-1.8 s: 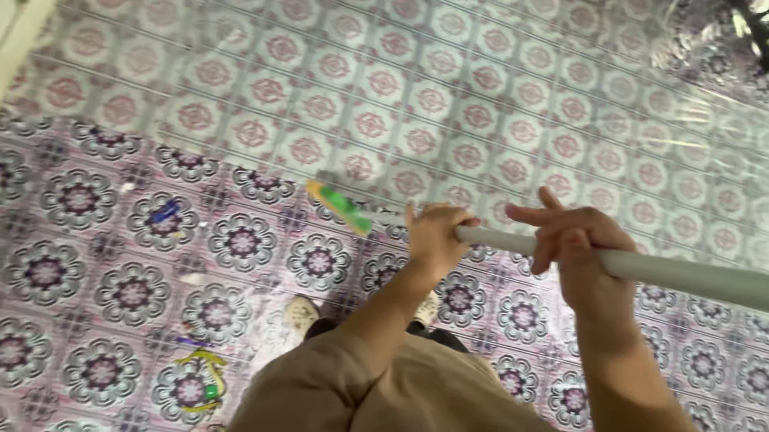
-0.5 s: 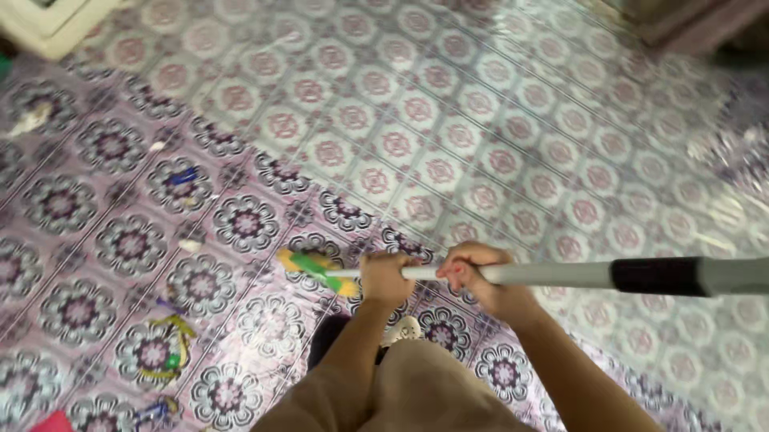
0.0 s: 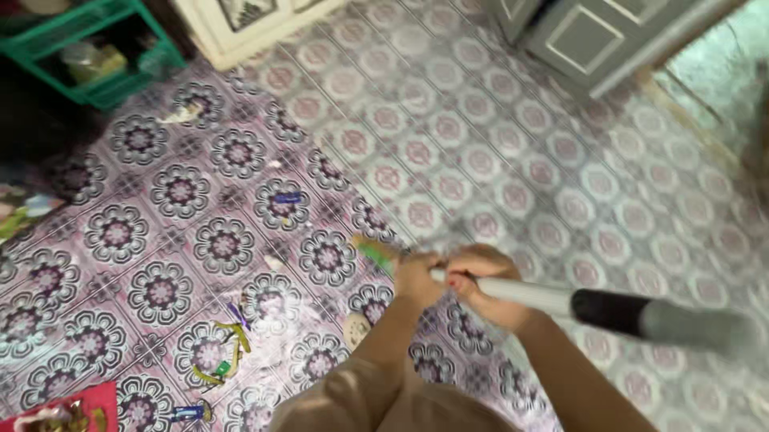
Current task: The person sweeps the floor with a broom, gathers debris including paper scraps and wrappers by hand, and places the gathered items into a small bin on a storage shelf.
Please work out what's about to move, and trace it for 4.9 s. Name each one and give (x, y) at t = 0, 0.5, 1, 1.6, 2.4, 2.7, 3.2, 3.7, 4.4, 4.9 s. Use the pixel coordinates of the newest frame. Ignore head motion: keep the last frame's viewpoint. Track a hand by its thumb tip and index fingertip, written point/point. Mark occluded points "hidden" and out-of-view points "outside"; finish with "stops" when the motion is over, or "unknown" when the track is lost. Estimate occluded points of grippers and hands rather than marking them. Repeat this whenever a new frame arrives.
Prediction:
broom with green head and white handle: (440, 276) (372, 181) (334, 55) (270, 30) outside outside outside outside outside outside
left hand: (453, 279)/(446, 264) (393, 194)/(387, 177) (348, 85)/(344, 83) (278, 55)/(277, 61) outside outside outside outside outside outside
right hand: (449, 279)/(452, 277) (360, 178)/(362, 169) outside outside outside outside outside outside outside outside

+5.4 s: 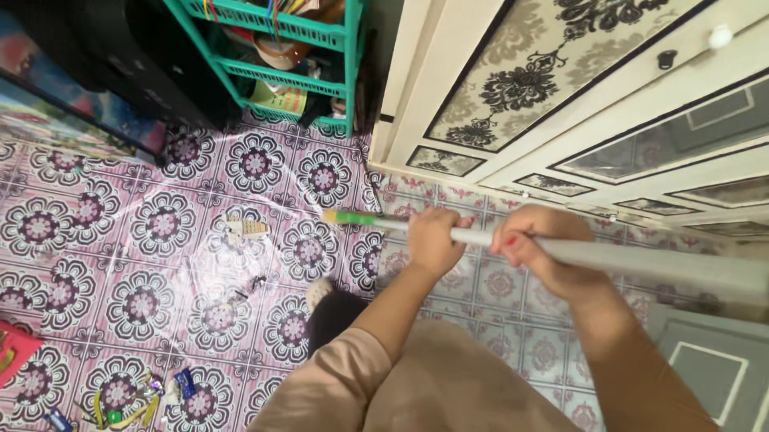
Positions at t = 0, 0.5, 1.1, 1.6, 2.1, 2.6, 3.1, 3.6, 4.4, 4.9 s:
broom with green head and white handle: (471, 236) (471, 263) (401, 339) (291, 353) (238, 267) (145, 276) (23, 274) outside (285, 24) (285, 24)
left hand: (469, 224)/(458, 232) (467, 253)/(457, 259) (401, 330)/(398, 324) (329, 323)/(324, 315) (258, 263)/(253, 261) (174, 258)/(174, 271) (64, 264)/(58, 276) (21, 180)/outside (110, 55)/(64, 35) (168, 186)/(141, 191)
right hand: (508, 239)/(505, 249) (510, 255)/(504, 269) (417, 345)/(421, 341) (252, 390)/(262, 376) (205, 252)/(210, 251) (77, 286)/(97, 273) outside outside (112, 31)/(123, 20) (194, 164)/(190, 167)

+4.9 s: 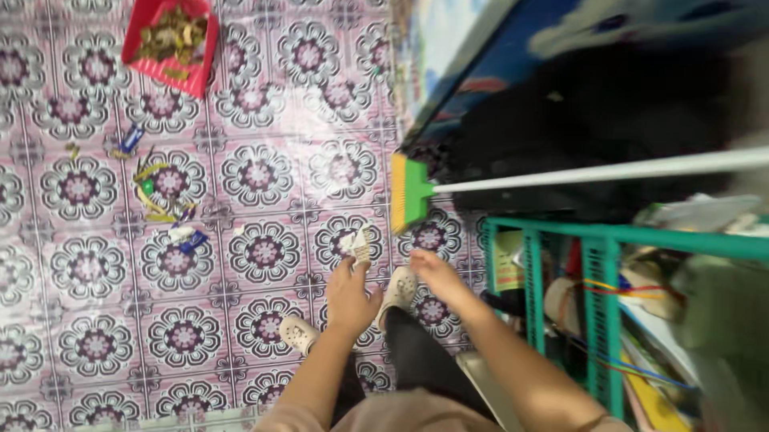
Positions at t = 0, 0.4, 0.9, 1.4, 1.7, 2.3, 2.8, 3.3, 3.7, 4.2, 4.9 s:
torn printed paper sheet: (357, 244) (357, 244) (334, 237) (287, 198) (253, 198) (196, 232) (174, 239) (171, 216) (174, 218) (174, 219) (179, 210)
yellow-green banana peel strip: hidden hidden hidden (154, 170) (154, 170) (154, 170) (154, 170) (154, 170) (138, 177) (128, 185) (104, 200)
left hand: (380, 293)/(368, 264) (336, 302)/(327, 281) (321, 270)/(312, 262) (269, 228)/(258, 227) (249, 215)/(246, 215) (213, 227)/(210, 219) (184, 247)/(167, 243) (197, 216)/(171, 223) (206, 220)/(177, 225) (201, 220)/(179, 224) (212, 215)/(179, 217)
right hand: (413, 268)/(408, 255) (364, 287)/(368, 271) (336, 240)/(346, 237) (294, 213)/(303, 198) (270, 214)/(270, 203) (211, 220)/(213, 216) (197, 188)/(187, 182) (168, 166)/(156, 156) (164, 164)/(158, 162) (154, 174)/(155, 169) (161, 177)/(144, 172)

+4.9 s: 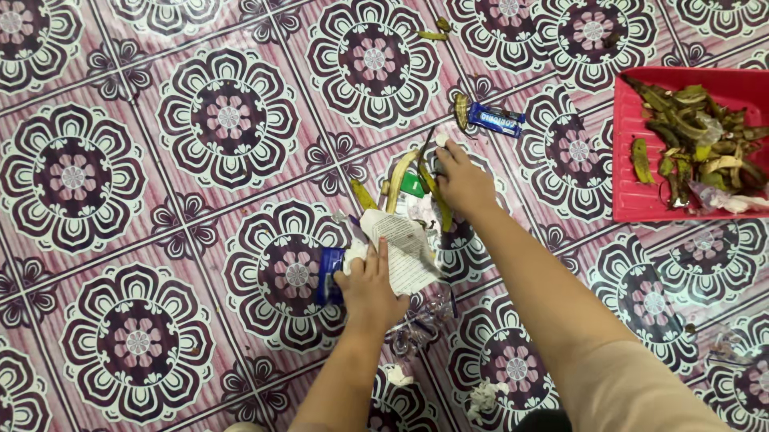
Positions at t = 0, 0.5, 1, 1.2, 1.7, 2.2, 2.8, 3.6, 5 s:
torn printed paper sheet: (400, 250) (400, 250) (399, 249) (399, 250) (391, 221) (391, 231) (428, 195) hidden hidden
pencil: hidden hidden hidden hidden (457, 225) (444, 196) hidden hidden hidden
left hand: (404, 298)/(379, 236) (405, 307)/(379, 236) (408, 309)/(381, 236) (409, 310)/(382, 236) (395, 244)/(379, 213) (379, 232)/(378, 211) (372, 200)/(396, 199) unknown
right hand: (440, 179)/(439, 149) (440, 178)/(441, 161) (435, 196)/(439, 189) (435, 215)/(437, 208) (454, 198)/(437, 202) (440, 200)/(434, 202) (465, 221)/(462, 218) outside unknown

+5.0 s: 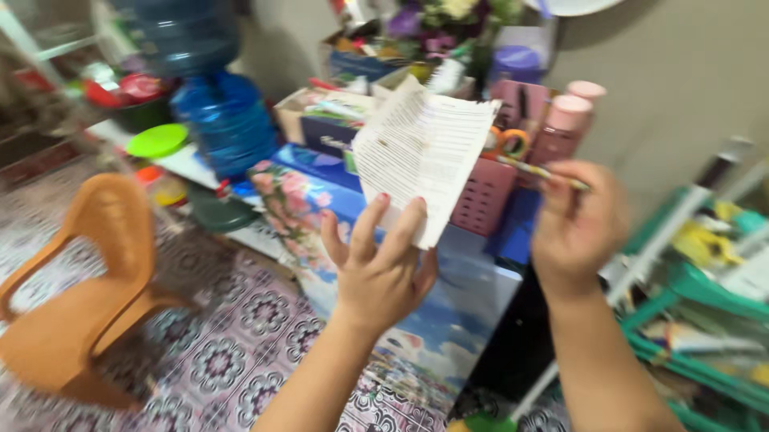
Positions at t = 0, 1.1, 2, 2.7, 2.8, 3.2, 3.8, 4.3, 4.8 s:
torn printed paper sheet: (421, 156) (581, 208) outside outside outside outside (766, 384) hidden hidden
silver coin: hidden (587, 255) (768, 358) outside outside stops
left hand: (425, 247)/(409, 246) (588, 295)/(577, 281) outside outside outside outside outside/(762, 427) outside/(742, 370) (741, 390)/(720, 381)
right hand: (556, 171)/(556, 173) (629, 278)/(611, 244) outside outside outside outside outside (740, 359)/(734, 347) outside/(759, 366)

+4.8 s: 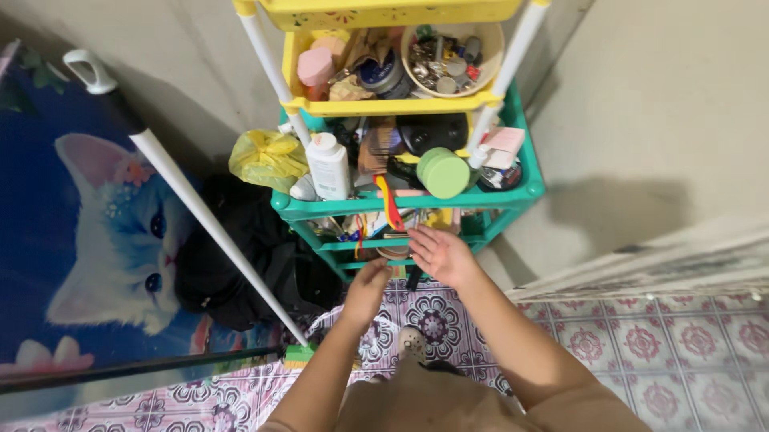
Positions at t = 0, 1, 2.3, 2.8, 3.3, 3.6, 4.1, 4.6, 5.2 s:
left hand: (387, 271)/(386, 262) (528, 408)/(530, 398) (472, 347)/(466, 325) (477, 341)/(478, 315) (479, 345)/(474, 316) (481, 344)/(474, 315) (473, 329)/(470, 307) (472, 325)/(467, 299) (468, 322)/(465, 298)
right hand: (436, 233)/(419, 227) outside (490, 330)/(494, 332) (486, 317)/(490, 316) (490, 315)/(494, 313) (481, 318)/(481, 311) (477, 319)/(478, 307) (479, 316)/(481, 305) (481, 320)/(486, 308)

